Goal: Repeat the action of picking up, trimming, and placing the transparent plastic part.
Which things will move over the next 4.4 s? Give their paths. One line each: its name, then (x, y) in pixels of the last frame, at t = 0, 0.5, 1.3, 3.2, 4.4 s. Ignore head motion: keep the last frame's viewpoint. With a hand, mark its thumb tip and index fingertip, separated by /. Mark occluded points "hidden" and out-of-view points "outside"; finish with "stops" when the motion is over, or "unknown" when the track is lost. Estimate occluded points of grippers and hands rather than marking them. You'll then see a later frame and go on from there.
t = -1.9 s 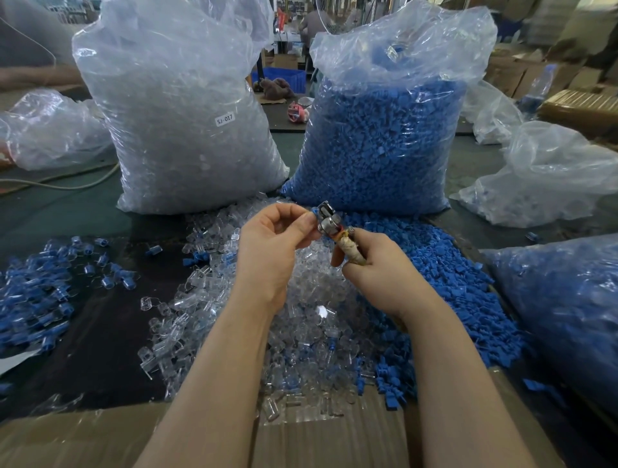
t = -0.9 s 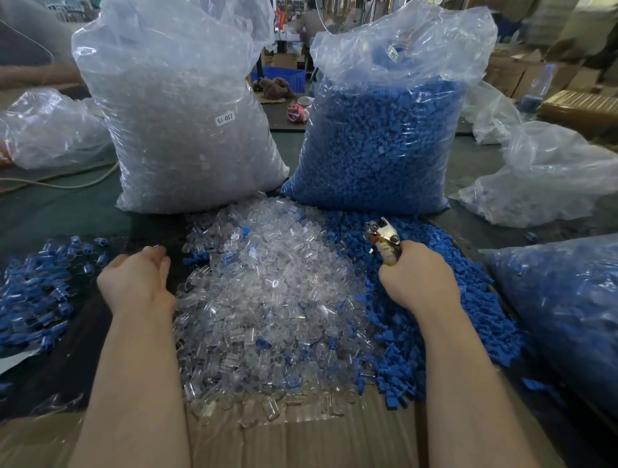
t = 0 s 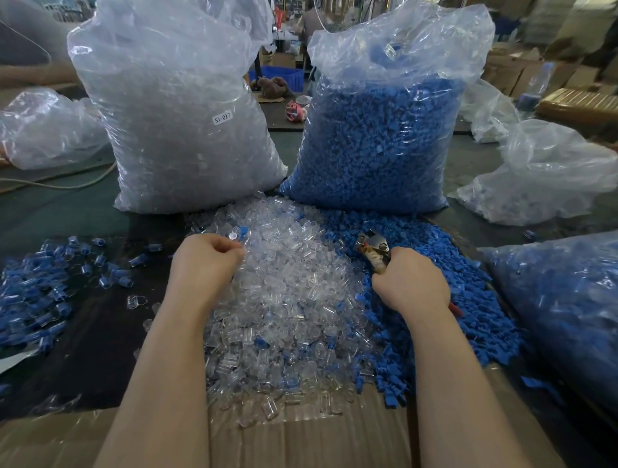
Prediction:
metal cutting pliers with taped handles: (377, 257) (379, 244) (370, 202) (343, 235) (382, 253)
small clear and blue plastic part: hidden hidden (333, 216) (317, 212) hidden
left hand: (240, 247)/(245, 246) (289, 245)/(288, 238) (329, 222)/(326, 220) (313, 217)/(314, 213) (165, 238)/(163, 226)
right hand: (380, 271)/(389, 271) (380, 257)/(387, 263) (341, 215)/(345, 217) (343, 262)/(337, 259) (385, 269)/(393, 270)

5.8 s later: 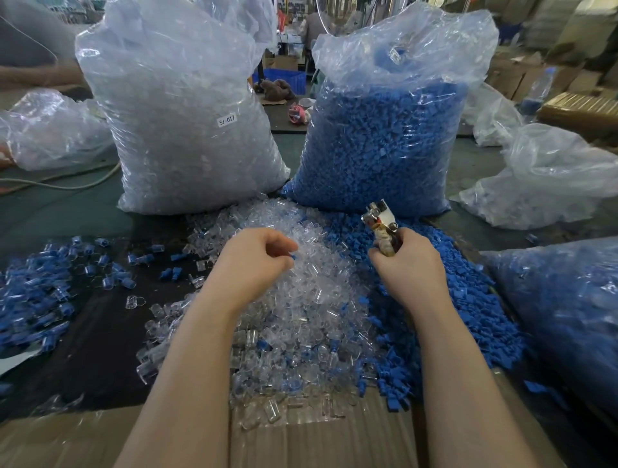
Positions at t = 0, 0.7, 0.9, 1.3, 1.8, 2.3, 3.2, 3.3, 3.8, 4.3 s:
metal cutting pliers with taped handles: (383, 233) (386, 220) (383, 220) (384, 213) (382, 210) (375, 212) (364, 212) (364, 211) (363, 210) (354, 234)
small clear and blue plastic part: hidden hidden hidden hidden hidden hidden (340, 224) (341, 223) (335, 221) (326, 209)
left hand: (293, 260)/(302, 248) (314, 251)/(306, 245) (324, 277)/(316, 262) (328, 248)/(318, 238) (331, 232)/(330, 230) (329, 226)/(330, 224) (340, 229)/(340, 224) (343, 228)/(341, 222) (336, 223)/(334, 221) (323, 216)/(324, 210)
right hand: (371, 247)/(380, 250) (362, 234)/(370, 235) (362, 234)/(367, 234) (360, 230)/(364, 225) (356, 227)/(359, 220) (351, 227)/(354, 222) (344, 226)/(347, 222) (343, 225)/(344, 223) (344, 228)/(340, 222) (346, 262)/(339, 252)

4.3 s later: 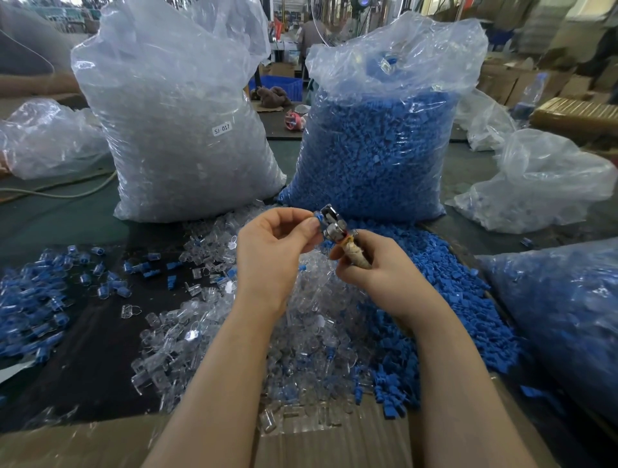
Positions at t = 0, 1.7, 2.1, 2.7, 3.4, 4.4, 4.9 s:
metal cutting pliers with taped handles: (346, 240) (379, 243) (389, 248) (378, 262) (376, 262) (322, 256) (330, 240)
right hand: (338, 269)/(331, 259) (376, 259)/(379, 263) (390, 267)/(396, 270) (382, 281)/(392, 282) (381, 281)/(390, 284) (312, 272)/(330, 274) (319, 257)/(323, 251)

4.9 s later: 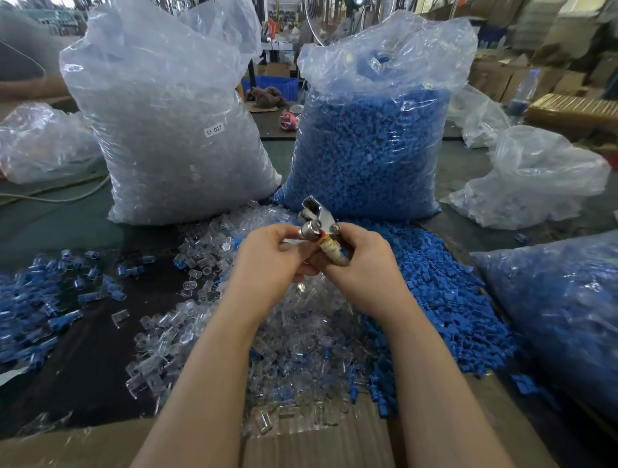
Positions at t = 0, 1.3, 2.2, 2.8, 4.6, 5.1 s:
metal cutting pliers with taped handles: (326, 239) (363, 217) (356, 216) (347, 235) (383, 251) (374, 262)
small clear and blue plastic part: hidden (328, 230) (327, 221) (316, 216) hidden hidden
left hand: (313, 239)/(318, 236) (311, 229)/(309, 221) (325, 229)/(324, 222) (311, 222)/(311, 219) (146, 274)/(86, 269) (196, 281)/(178, 292)
right hand: (316, 257)/(319, 251) (333, 230)/(339, 232) (331, 224)/(335, 227) (332, 254)/(332, 252) (385, 267)/(390, 269) (379, 278)/(387, 278)

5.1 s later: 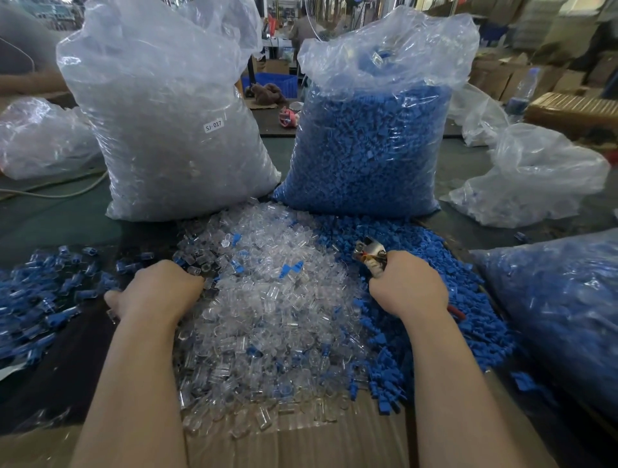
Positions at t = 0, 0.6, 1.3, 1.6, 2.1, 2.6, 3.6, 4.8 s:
metal cutting pliers with taped handles: (373, 260) (371, 254) (349, 219) (349, 221) (353, 221) (365, 213) (351, 226) (346, 243)
small clear and blue plastic part: hidden hidden (328, 236) (328, 234) (326, 232) (331, 227) (321, 227) (304, 217)
left hand: (194, 278)/(175, 289) (249, 242)/(256, 249) (318, 231)/(321, 228) (326, 233)/(323, 228) (327, 236)/(327, 222) (328, 234)/(323, 233) (319, 227)/(317, 227) (298, 221)/(298, 218)
right hand: (377, 275)/(386, 276) (372, 266)/(382, 270) (337, 241)/(337, 235) (335, 241)/(335, 238) (332, 233)/(336, 241) (342, 221)/(343, 224) (336, 240)/(337, 243) (343, 261)/(341, 259)

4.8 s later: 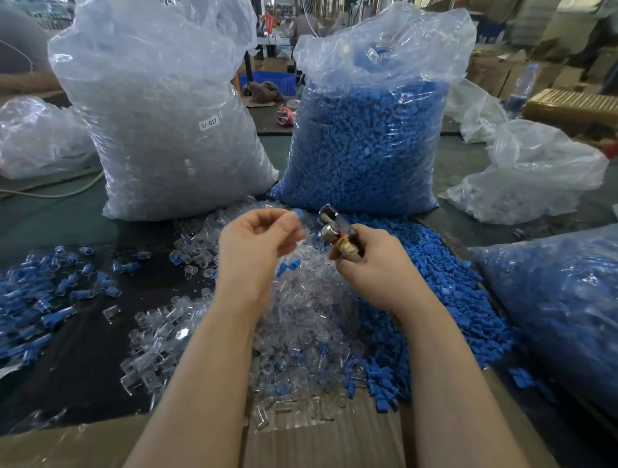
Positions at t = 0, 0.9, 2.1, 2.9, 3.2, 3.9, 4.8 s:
metal cutting pliers with taped handles: (342, 240) (358, 238) (367, 232) (376, 246) (371, 249) (366, 236) (347, 203)
left hand: (293, 219)/(293, 216) (136, 238)/(135, 231) (200, 251)/(190, 240) (195, 276)/(167, 259) (203, 267)/(209, 250) (219, 245)/(216, 235) (306, 231)/(298, 225)
right hand: (338, 258)/(337, 257) (354, 254)/(359, 256) (377, 256)/(384, 256) (387, 270)/(409, 252) (383, 273)/(393, 263) (379, 261)/(382, 258) (333, 233)/(337, 236)

